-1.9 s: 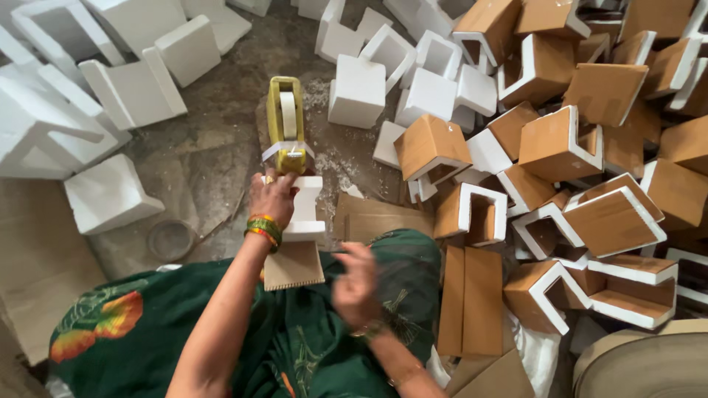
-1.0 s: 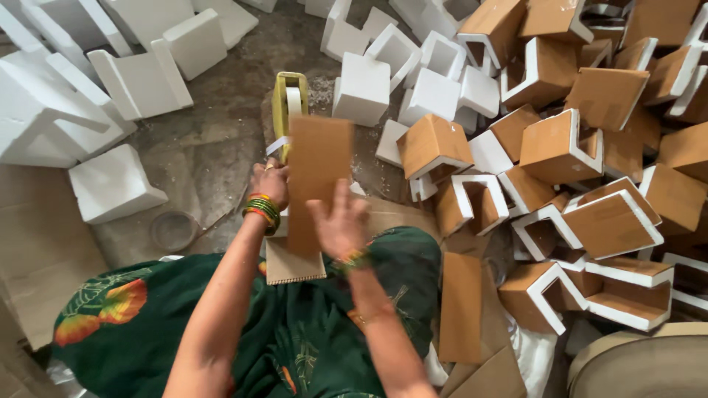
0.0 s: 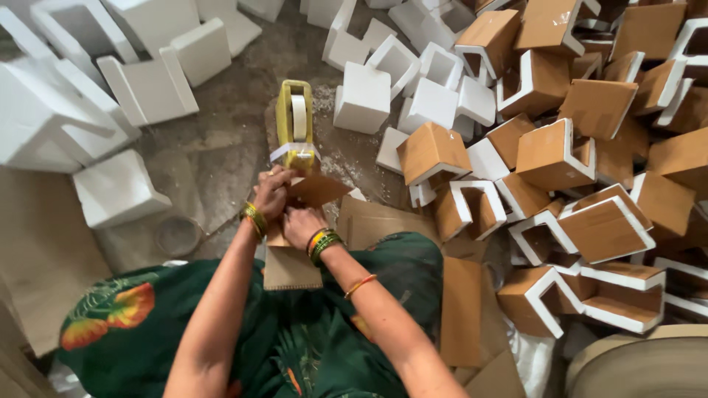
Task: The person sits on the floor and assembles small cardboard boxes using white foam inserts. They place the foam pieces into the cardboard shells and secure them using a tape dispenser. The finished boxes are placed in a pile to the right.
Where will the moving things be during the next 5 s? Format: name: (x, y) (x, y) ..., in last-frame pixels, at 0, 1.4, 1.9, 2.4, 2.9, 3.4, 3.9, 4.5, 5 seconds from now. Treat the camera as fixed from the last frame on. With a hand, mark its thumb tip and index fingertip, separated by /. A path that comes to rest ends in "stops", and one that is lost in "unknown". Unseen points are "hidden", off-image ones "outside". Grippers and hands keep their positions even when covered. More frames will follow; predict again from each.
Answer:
white U-shaped foam insert: (283, 216) (300, 214) (297, 213) (302, 214) (302, 216) (303, 216) (302, 215) (303, 215) (294, 217)
brown cardboard strip: (310, 205) (306, 209) (306, 208) (307, 209) (306, 210) (306, 209) (305, 210) (303, 210) (294, 214)
left hand: (282, 185)/(298, 175) (279, 201)/(294, 178) (284, 195)/(296, 175) (288, 201)/(296, 178) (286, 204)/(293, 176) (284, 201)/(294, 172) (281, 201)/(280, 168) (273, 207)/(269, 181) (282, 192)/(282, 186)
right hand: (283, 216)/(287, 212) (336, 201)/(339, 194) (282, 249)/(309, 240) (329, 213)/(337, 211) (321, 210)/(335, 205) (318, 202)/(332, 186) (305, 210)/(320, 193) (306, 207)/(317, 187) (299, 209)/(310, 192)

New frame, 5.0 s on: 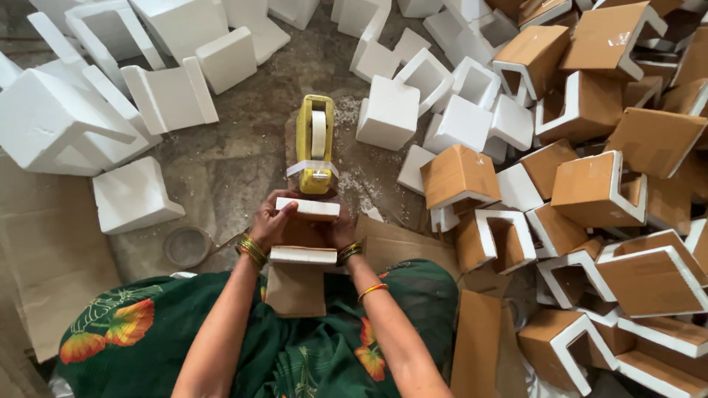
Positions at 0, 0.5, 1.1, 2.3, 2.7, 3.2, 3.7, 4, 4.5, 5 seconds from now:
white U-shaped foam insert: (305, 231) (310, 231) (309, 227) (303, 251) (308, 241) stops
brown cardboard strip: (304, 232) (310, 232) (309, 221) (303, 255) (305, 245) (306, 240) (307, 236) (307, 240) stops
corrugated cardboard shell with tan underside: (295, 289) (300, 291) (305, 290) (289, 302) (291, 301) (291, 297) (297, 301) (295, 297) stops
left hand: (295, 205)/(295, 198) (301, 214)/(298, 196) (295, 218)/(285, 191) (304, 231)/(295, 201) (304, 220)/(298, 210) (299, 212)/(297, 201) (298, 210)/(294, 201) (291, 231)/(298, 207) (295, 225)/(295, 206) (298, 230)/(294, 208)
right hand: (311, 223)/(325, 205) (321, 214)/(329, 196) (314, 222)/(333, 203) (319, 228)/(324, 213) (315, 236)/(335, 205) (321, 237)/(333, 231) (314, 236)/(321, 227) (313, 231)/(327, 225) (318, 238)/(326, 236) (329, 232)/(346, 228)

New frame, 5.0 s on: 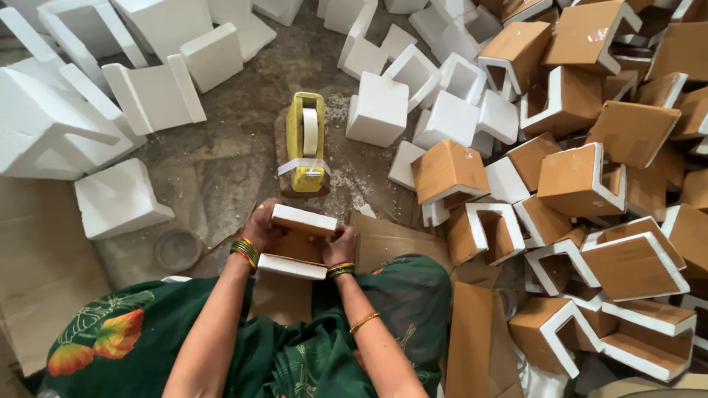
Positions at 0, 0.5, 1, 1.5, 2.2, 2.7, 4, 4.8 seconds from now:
brown cardboard strip: (299, 242) (301, 238) (295, 243) (292, 242) (294, 240) (294, 242) (304, 236) (313, 239)
left hand: (288, 229)/(283, 206) (282, 226)/(285, 205) (287, 214)/(286, 205) (283, 216)/(281, 205) (290, 220)/(296, 206) (290, 222)/(299, 205) (302, 223)/(293, 200) (302, 224)/(298, 203)
right hand: (318, 230)/(336, 225) (311, 228)/(333, 208) (298, 221)/(305, 203) (294, 218)/(300, 206) (294, 210)/(301, 202) (304, 206)/(310, 194) (317, 229)/(329, 222) (323, 228)/(319, 214)

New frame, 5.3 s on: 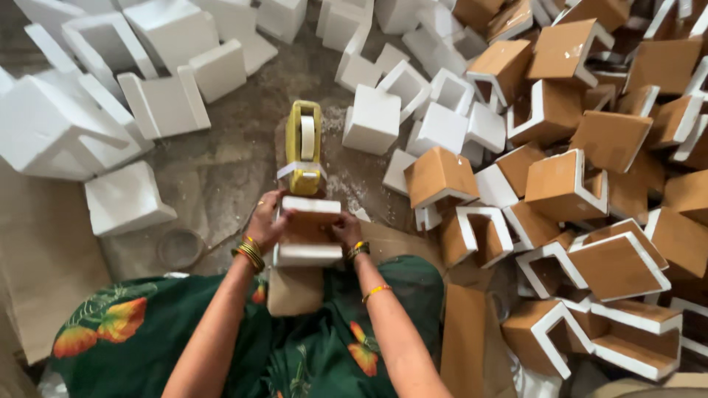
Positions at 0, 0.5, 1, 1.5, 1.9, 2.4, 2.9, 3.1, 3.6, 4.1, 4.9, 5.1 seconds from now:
white U-shaped foam insert: (309, 231) (309, 238) (308, 237) (311, 239) (312, 240) (316, 244) (330, 244) (323, 234) (304, 244) (294, 238) stops
brown cardboard strip: (309, 229) (309, 236) (300, 238) (301, 238) (310, 238) (314, 244) (338, 237) (324, 239) (304, 241) stops
corrugated cardboard shell with tan underside: (297, 290) (294, 294) (296, 289) (299, 294) (299, 297) (301, 299) (290, 266) (295, 219) (306, 273) (302, 273) (296, 273) (295, 272)
left hand: (292, 209)/(284, 190) (286, 216)/(287, 202) (288, 215)/(286, 201) (295, 224)/(291, 203) (295, 223)/(287, 205) (300, 237)/(293, 213) (293, 219)/(292, 225) (326, 252)/(287, 214) (293, 225)/(296, 207) (291, 229)/(295, 205) (296, 222)/(295, 206) (298, 224)/(293, 209)
right hand: (325, 222)/(329, 217) (311, 162)/(313, 169) (299, 233)/(302, 233) (310, 225)/(314, 226) (296, 201)/(310, 197) (297, 194)/(313, 199) (343, 225)/(365, 211) (333, 233)/(357, 222) (303, 217)/(302, 202) (305, 225)/(303, 206) (313, 224)/(312, 219) (308, 240)/(307, 234)

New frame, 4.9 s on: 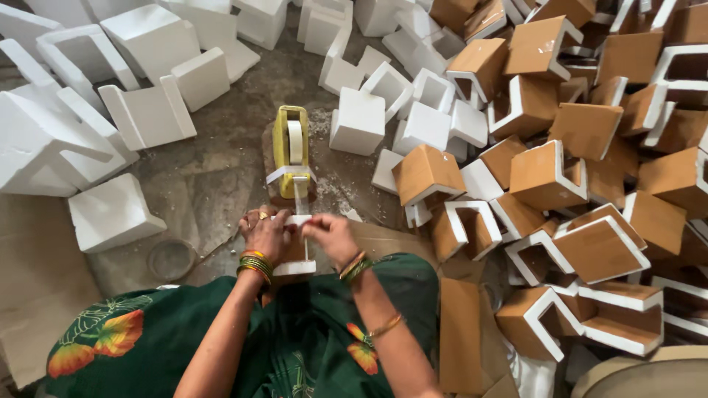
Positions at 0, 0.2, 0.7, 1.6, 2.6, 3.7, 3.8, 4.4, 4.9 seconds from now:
white U-shaped foam insert: (290, 244) (289, 244) (290, 243) (302, 244) (306, 248) (307, 253) (307, 252) (309, 250) (315, 265)
brown cardboard strip: (294, 247) (297, 244) (298, 243) (310, 244) (303, 247) (303, 251) (305, 251) (309, 247) (313, 264)
corrugated cardboard shell with tan underside: (292, 279) (291, 278) (296, 278) hidden (306, 281) (307, 287) (308, 285) hidden hidden
left hand: (291, 228)/(289, 212) (293, 230)/(287, 215) (293, 233)/(281, 210) (302, 224)/(294, 212) (283, 223)/(281, 216) (292, 236)/(289, 219) (290, 236)/(288, 220) (298, 234)/(275, 215) (301, 256)/(294, 236)
right hand: (307, 230)/(306, 224) (303, 245)/(302, 240) (317, 226)/(321, 220) (334, 210)/(332, 207) (301, 170)/(301, 169) (302, 201)/(306, 201) (293, 203)/(305, 203) (298, 218)/(305, 213) (336, 197)/(339, 197)

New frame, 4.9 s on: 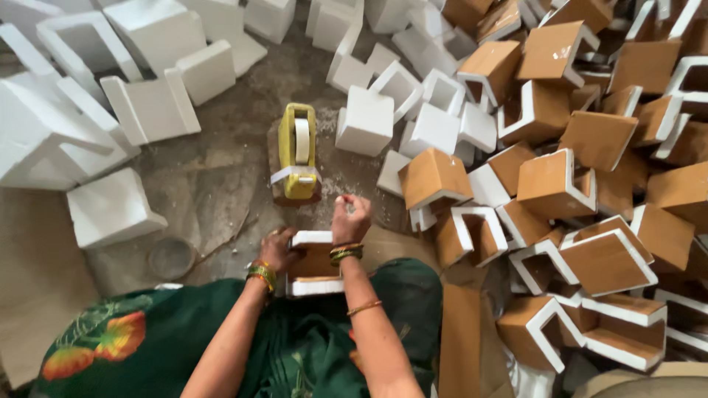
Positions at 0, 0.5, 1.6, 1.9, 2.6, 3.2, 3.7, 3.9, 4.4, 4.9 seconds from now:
white U-shaped foam insert: (316, 263) (312, 256) (288, 225) (294, 226) (296, 222) (298, 225) (303, 226) (306, 244) (297, 261) (318, 280)
brown cardboard strip: (314, 262) (310, 255) (288, 234) (292, 234) (295, 226) (297, 228) (302, 227) (305, 243) (299, 258) (338, 280)
corrugated cardboard shell with tan underside: hidden hidden (253, 229) (257, 226) (260, 223) (261, 227) (264, 229) (265, 247) (256, 267) (287, 284)
left hand: (303, 254)/(296, 233) (291, 256)/(286, 222) (275, 246)/(256, 241) (278, 249)/(266, 243) (282, 247)/(262, 239) (283, 250)/(259, 239) (284, 247)/(260, 230) (284, 259)/(264, 242) (278, 279)/(252, 260) (283, 287)/(264, 259)
right hand: (340, 195)/(343, 195) (325, 196)/(323, 185) (285, 280)/(287, 273) (288, 278)/(289, 270) (294, 258)/(294, 255) (325, 251)/(338, 229) (314, 252)/(317, 246) (317, 272)/(314, 265) (310, 201)/(302, 208) (321, 216)/(311, 223)

